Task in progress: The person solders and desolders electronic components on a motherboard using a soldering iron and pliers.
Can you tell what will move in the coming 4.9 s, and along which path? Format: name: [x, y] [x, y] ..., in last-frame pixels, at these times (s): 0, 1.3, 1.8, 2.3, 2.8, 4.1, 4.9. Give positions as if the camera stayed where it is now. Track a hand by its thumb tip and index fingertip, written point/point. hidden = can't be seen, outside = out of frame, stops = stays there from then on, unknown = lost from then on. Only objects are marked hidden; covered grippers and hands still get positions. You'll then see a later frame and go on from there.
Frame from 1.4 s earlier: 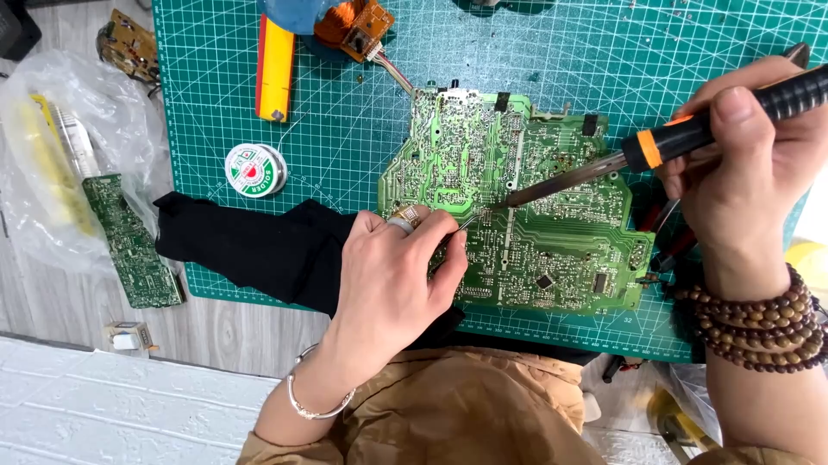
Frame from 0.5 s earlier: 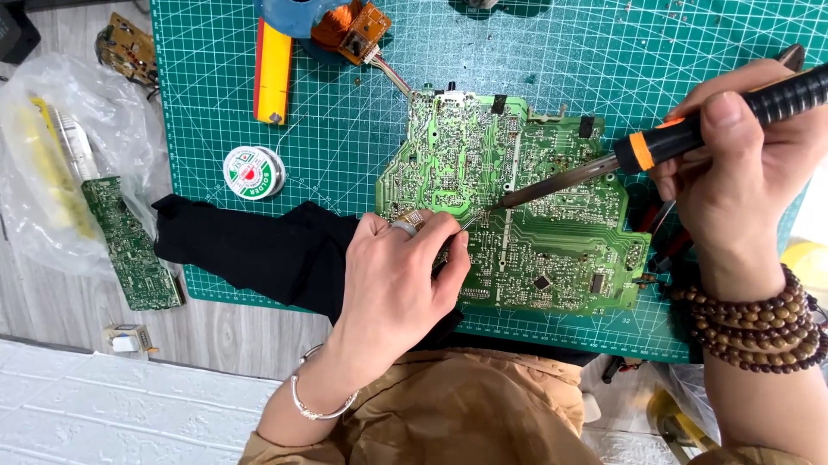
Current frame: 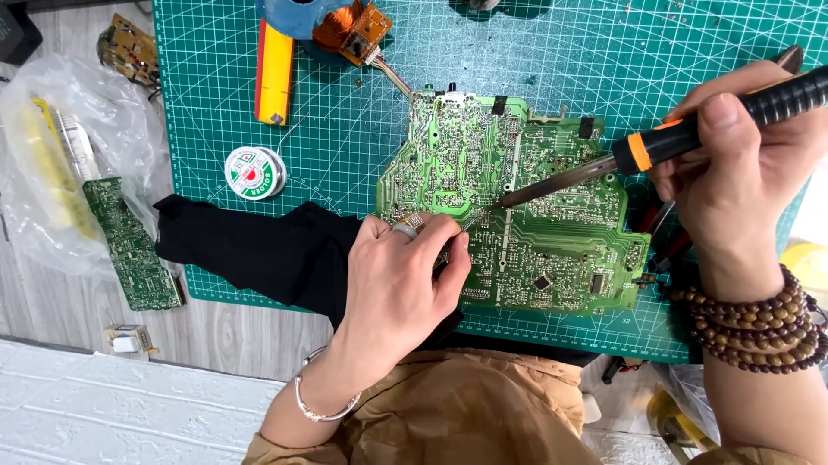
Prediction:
black and orange soldering iron: [637, 152] [637, 156] [640, 154] [647, 155] [648, 163] [629, 197] [627, 234]
right hand: [715, 97]/[696, 109] [714, 104]/[694, 112] [721, 103]/[699, 114] [728, 101]/[704, 113] [732, 108]/[709, 120] [694, 167]/[693, 155] [691, 228]/[703, 205]

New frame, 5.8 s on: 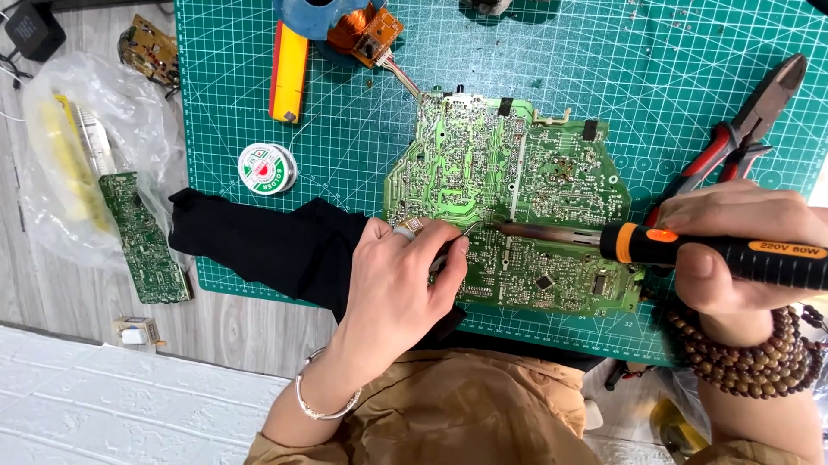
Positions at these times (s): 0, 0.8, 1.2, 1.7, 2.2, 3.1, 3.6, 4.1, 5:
black and orange soldering iron: [625, 243] [622, 242] [625, 244] [622, 245] [625, 246] [633, 248] [630, 248] [723, 197] [737, 92]
black metal tweezers: [448, 245] [448, 246] [449, 245] [448, 245] [449, 246] [450, 245] [449, 245] [444, 243] [412, 279]
left hand: [459, 240]/[456, 243] [459, 240]/[456, 242] [460, 240]/[458, 242] [459, 241]/[456, 242] [460, 241]/[458, 243] [458, 241]/[458, 243] [459, 240]/[456, 243] [456, 238]/[450, 236] [435, 279]/[426, 261]
right hand: [679, 249]/[697, 216] [675, 245]/[678, 222] [679, 247]/[685, 223] [674, 249]/[680, 224] [677, 252]/[691, 220] [684, 260]/[679, 237] [684, 258]/[689, 228] outside/[788, 171] [793, 91]/[757, 97]

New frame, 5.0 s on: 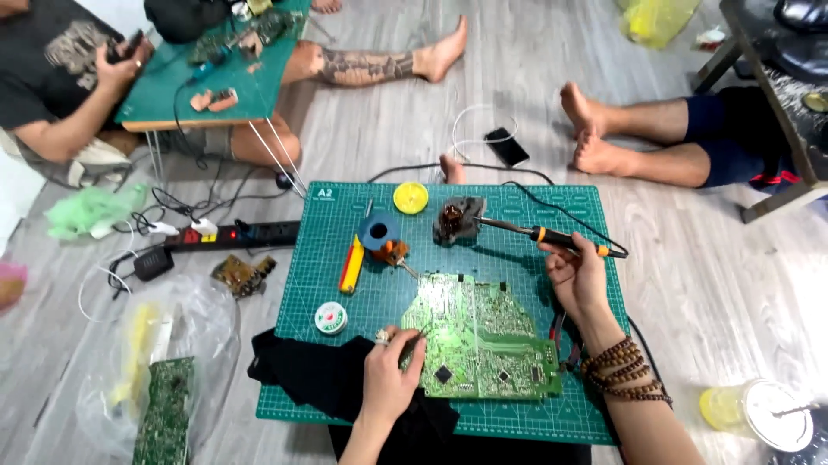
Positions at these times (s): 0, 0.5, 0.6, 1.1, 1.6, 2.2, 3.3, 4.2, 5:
black and orange soldering iron: [540, 234] [537, 208] [527, 206] [518, 193] stops
black metal tweezers: [410, 347] [413, 327] [408, 326] [404, 309] [403, 305] [398, 311] [401, 313] [383, 281] [382, 280]
left hand: [424, 345]/[418, 336] [425, 330]/[418, 322] [422, 329]/[415, 320] [417, 311]/[410, 303] [415, 308]/[408, 301] [414, 310]/[407, 302] [416, 307]/[411, 301] [394, 278]/[392, 269] [394, 278]/[392, 268]
right hand: [578, 237]/[566, 240] [564, 200]/[551, 209] [554, 197]/[543, 207] [542, 184]/[528, 195] [526, 188]/[520, 195] [490, 224]/[491, 221] [491, 236]/[488, 246] [506, 238]/[501, 230] [505, 257]/[489, 255]

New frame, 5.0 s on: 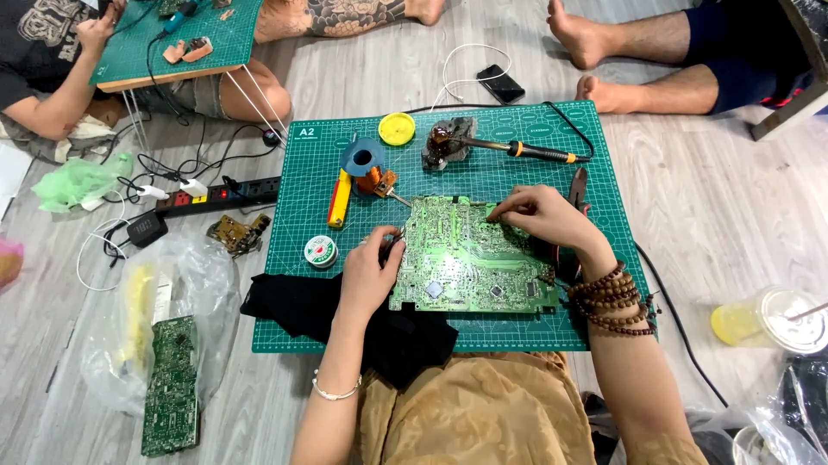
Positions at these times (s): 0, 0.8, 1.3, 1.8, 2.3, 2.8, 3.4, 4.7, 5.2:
right hand: [506, 218]/[491, 218] [492, 221]/[492, 216] [501, 221]/[494, 216] [500, 224]/[494, 219] [497, 224]/[494, 217] [494, 225]/[493, 218] [504, 226]/[495, 219] [497, 228]/[493, 224] [491, 227]/[489, 222]

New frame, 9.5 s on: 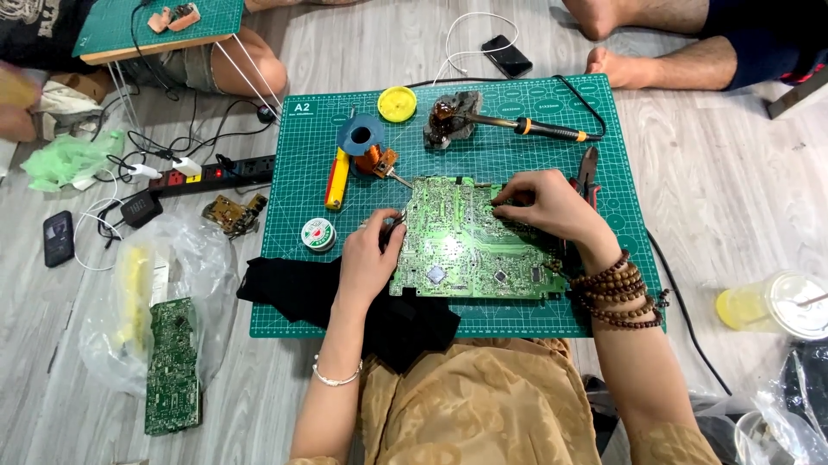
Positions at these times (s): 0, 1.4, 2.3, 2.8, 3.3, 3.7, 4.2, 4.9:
black and orange soldering iron: [527, 125] [527, 125] [527, 125] [527, 125] [532, 116] [540, 133] [554, 132] [529, 113]
left hand: [400, 222]/[398, 215] [399, 222]/[397, 215] [400, 221]/[398, 212] [400, 220]/[398, 212] [399, 222]/[397, 214] [397, 221]/[394, 215] [385, 210]/[390, 198] [406, 231]/[410, 220]
right hand: [500, 213]/[496, 206] [511, 197]/[501, 192] [512, 176]/[507, 171] [535, 132]/[518, 140] [564, 102]/[552, 120] [556, 94]/[565, 117] [576, 103]/[583, 115] [560, 106]/[543, 117]

